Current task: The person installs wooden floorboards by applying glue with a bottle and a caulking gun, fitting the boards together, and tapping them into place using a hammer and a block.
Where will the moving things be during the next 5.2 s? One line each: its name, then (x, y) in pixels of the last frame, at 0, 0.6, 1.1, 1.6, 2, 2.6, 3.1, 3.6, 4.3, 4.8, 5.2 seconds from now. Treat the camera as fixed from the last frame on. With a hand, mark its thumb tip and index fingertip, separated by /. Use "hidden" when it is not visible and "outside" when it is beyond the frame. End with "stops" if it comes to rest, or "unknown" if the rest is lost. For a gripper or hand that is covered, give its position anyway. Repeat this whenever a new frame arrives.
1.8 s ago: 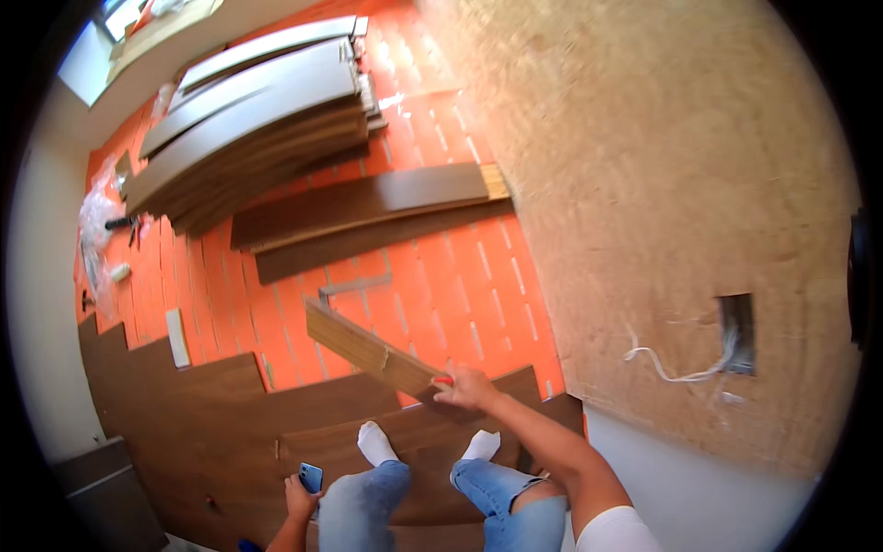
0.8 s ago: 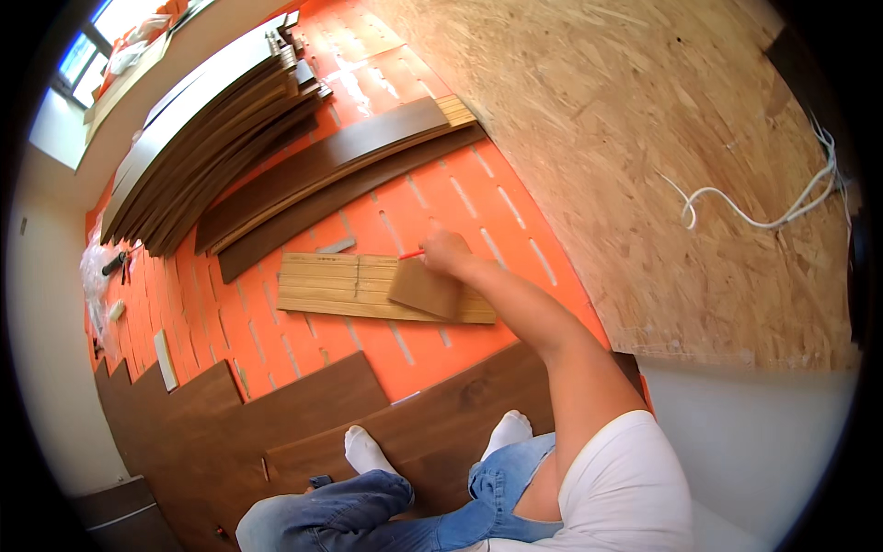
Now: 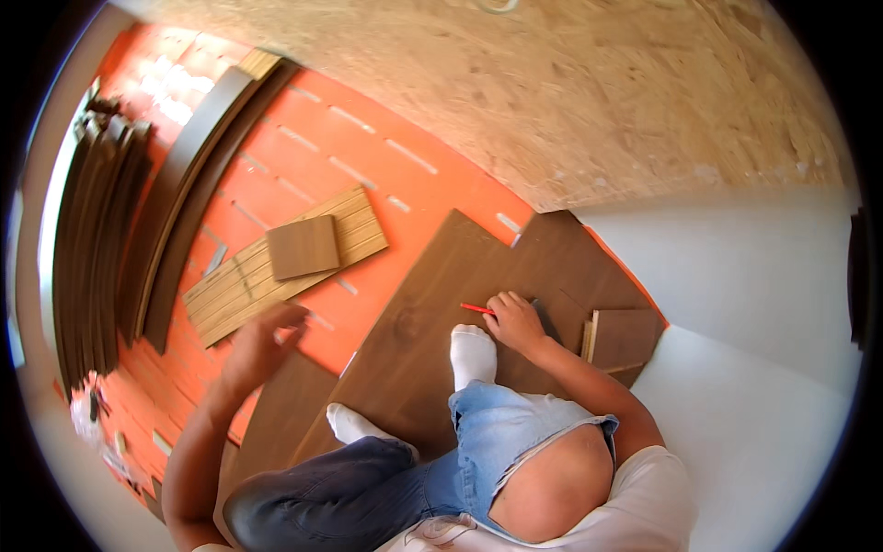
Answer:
small square brown floorboard piece: (302, 247) (302, 247) (302, 247) (310, 245) (408, 188) (442, 172) stops
left hand: (303, 331)/(306, 315) (554, 448)/(592, 413) (362, 250)/(355, 241) (294, 249)/(280, 254) (375, 186)/(368, 169) (421, 198)/(409, 152) (421, 199)/(413, 151) (424, 199)/(413, 151) (434, 198)/(429, 149) (435, 203)/(429, 154) (435, 205)/(429, 156)
right hand: (488, 316)/(495, 311) (490, 250)/(501, 231) (480, 239)/(486, 223) (347, 262)/(349, 243) (441, 215)/(444, 205) (471, 195)/(466, 200) (474, 187)/(468, 202) (475, 187)/(469, 200) (481, 177)/(475, 197) stops

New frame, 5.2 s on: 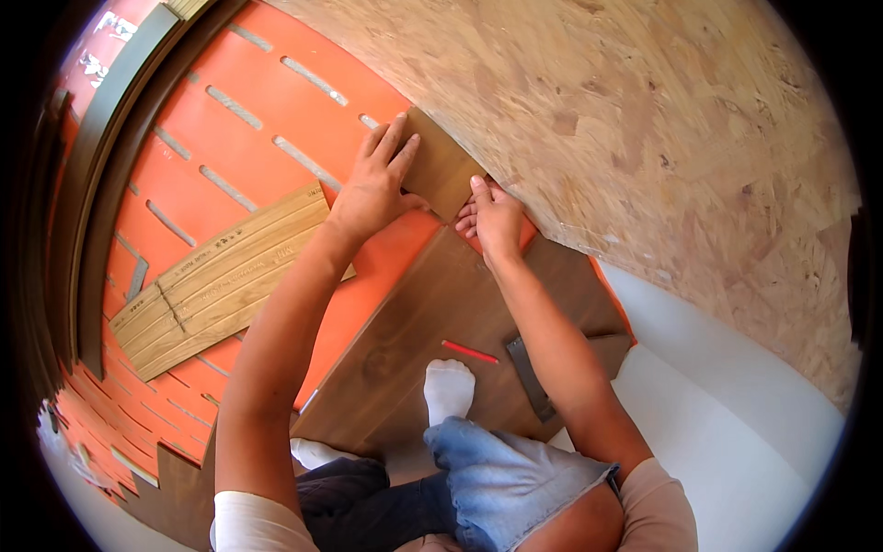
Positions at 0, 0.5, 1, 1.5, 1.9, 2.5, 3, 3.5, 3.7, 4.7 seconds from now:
small square brown floorboard piece: (437, 164) (446, 153) (459, 124) (459, 124) hidden hidden hidden hidden hidden hidden
left hand: (417, 204)/(418, 137) (422, 165)/(419, 125) (202, 266)/(199, 265) (229, 468)/(223, 469) (205, 485)/(204, 493) (208, 477)/(204, 483) (197, 492)/(193, 492) (145, 492)/(146, 498) (143, 491)/(142, 493) (147, 490)/(146, 489)
right hand: (477, 176)/(465, 204) (477, 164)/(471, 178) (506, 166)/(499, 170) (442, 161)/(442, 147) (202, 189)/(212, 184) (134, 465)/(133, 463) (147, 466)/(145, 469) (150, 463)/(148, 466) (152, 461)/(149, 464) (103, 467)/(99, 462)

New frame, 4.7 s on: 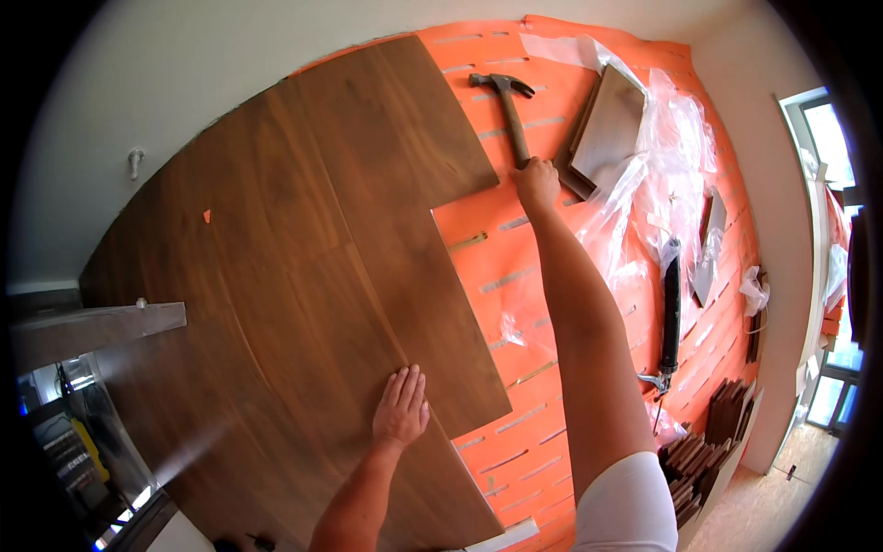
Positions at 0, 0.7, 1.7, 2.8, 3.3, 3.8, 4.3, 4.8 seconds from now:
claw hammer: (512, 121) (613, 313) (592, 485) outside outside outside outside outside
white glue bottle: hidden hidden (590, 452) outside (542, 543) (541, 548) outside outside
left hand: (424, 401)/(421, 374) (421, 399)/(421, 370) (421, 391)/(419, 364) (424, 530)/(417, 519) (424, 524)/(416, 514) (422, 544)/(411, 533) outside outside
right hand: (517, 169)/(530, 168) (606, 357)/(586, 333) (580, 472)/(592, 461) outside (533, 550)/(545, 543) outside/(546, 548) outside outside

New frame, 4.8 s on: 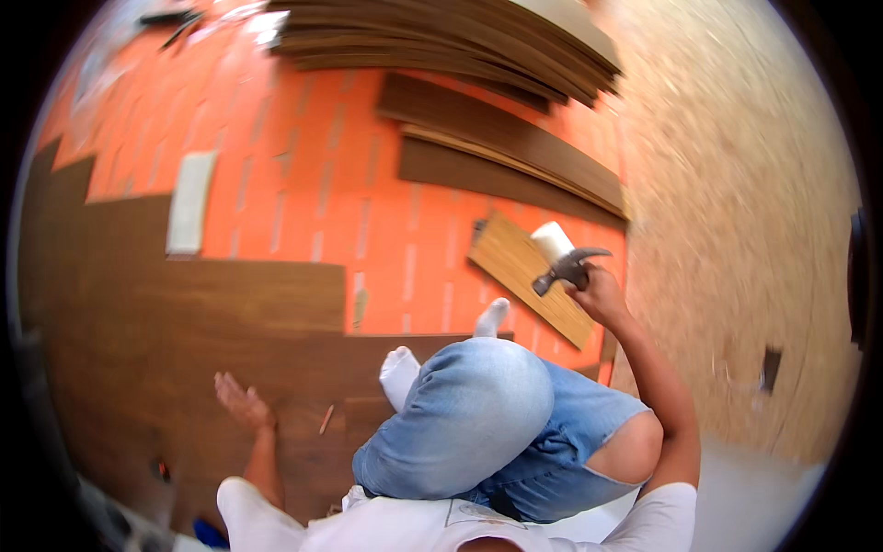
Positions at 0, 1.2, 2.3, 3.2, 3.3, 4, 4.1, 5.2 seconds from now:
claw hammer: (577, 277) (585, 367) (606, 322) (602, 267) stops
white glue bottle: (556, 247) (585, 344) (572, 337) (595, 326) (603, 336) (626, 396) stops
left hand: (249, 387)/(225, 373) (534, 298)/(532, 288) (584, 320)/(569, 320) (608, 319)/(592, 314) (616, 330)/(600, 322) (581, 348)/(577, 343) (578, 351)/(576, 346) (572, 357)/(571, 356)
right hand: (570, 289)/(579, 272) (579, 365)/(580, 362) (604, 297)/(603, 302) (608, 321)/(601, 315) (607, 343)/(601, 333) (621, 393)/(624, 393) stops

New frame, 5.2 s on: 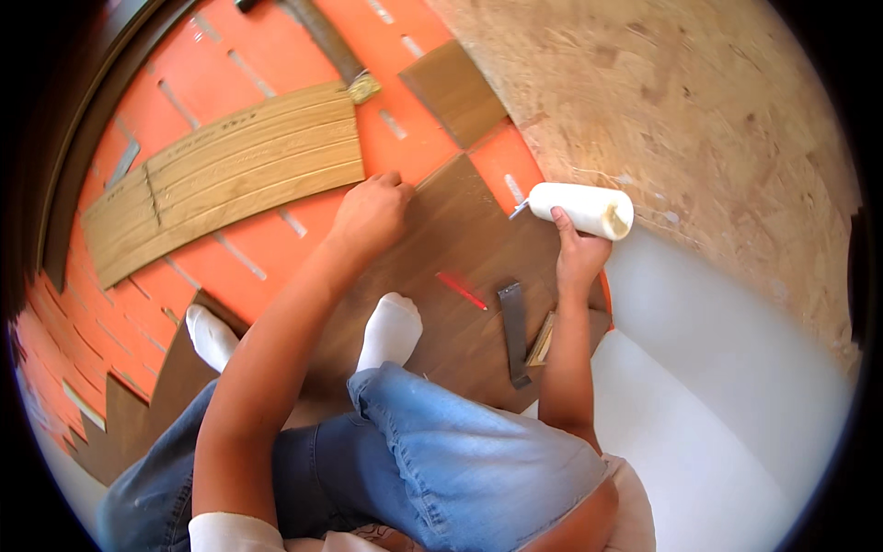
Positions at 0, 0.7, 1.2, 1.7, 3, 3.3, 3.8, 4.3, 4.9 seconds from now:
small square brown floorboard piece: (454, 94) (454, 94) (454, 95) (457, 109) (493, 176) (493, 187) (494, 152) (499, 157) (498, 160)
white glue bottle: (578, 210) (573, 283) (577, 284) (589, 284) (637, 246) (636, 260) (577, 264) (612, 270) (612, 270)
left hand: (395, 205)/(400, 200) (420, 116)/(422, 60) (420, 107)/(409, 47) (427, 87)/(396, 96) (462, 182)/(452, 197) (457, 183)/(441, 200) (465, 118)/(435, 129) (475, 123)/(449, 130) (475, 125)/(449, 123)
right hand: (558, 207)/(580, 197) (570, 270)/(570, 274) (569, 268)/(597, 279) (578, 281)/(577, 278) (587, 234)/(601, 222) (600, 246)/(616, 242) (551, 287)/(580, 263) (516, 201)/(510, 211) (492, 204)/(508, 218)

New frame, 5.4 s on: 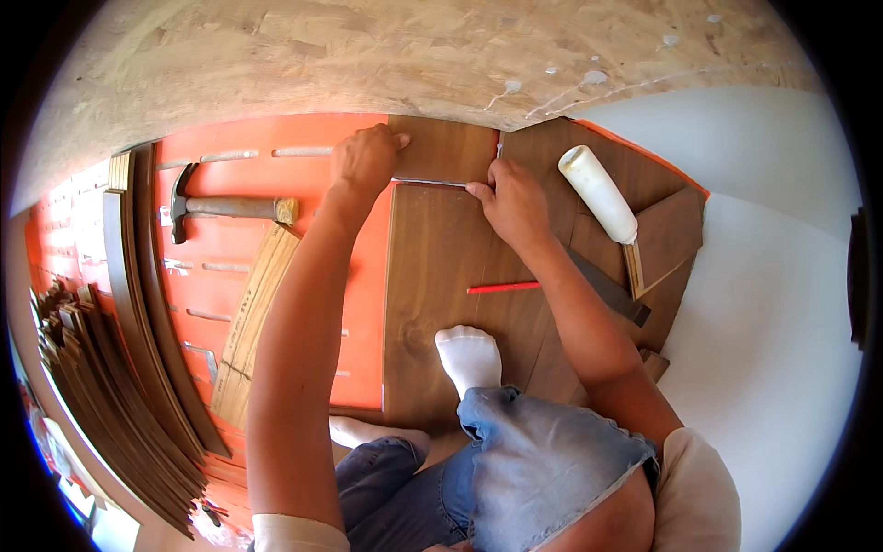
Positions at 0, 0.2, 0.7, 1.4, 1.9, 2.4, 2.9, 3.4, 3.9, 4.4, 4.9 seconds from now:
left hand: (404, 134)/(382, 146) (404, 134)/(381, 145) (413, 140)/(389, 147) (421, 175)/(386, 159) (411, 168)/(382, 156) (428, 184)/(384, 172) (422, 176)/(382, 170) (421, 175)/(394, 163) (413, 177)/(392, 167) (425, 161)/(391, 141) (423, 153)/(391, 127)
right hand: (473, 188)/(496, 186) (477, 180)/(496, 185) (486, 180)/(500, 187) (482, 180)/(498, 187) (430, 151)/(409, 141) (409, 156)/(392, 143) (411, 163)/(391, 140) (412, 161)/(394, 138) (415, 152)/(394, 139) (498, 192)/(491, 160) (499, 190)/(486, 157)

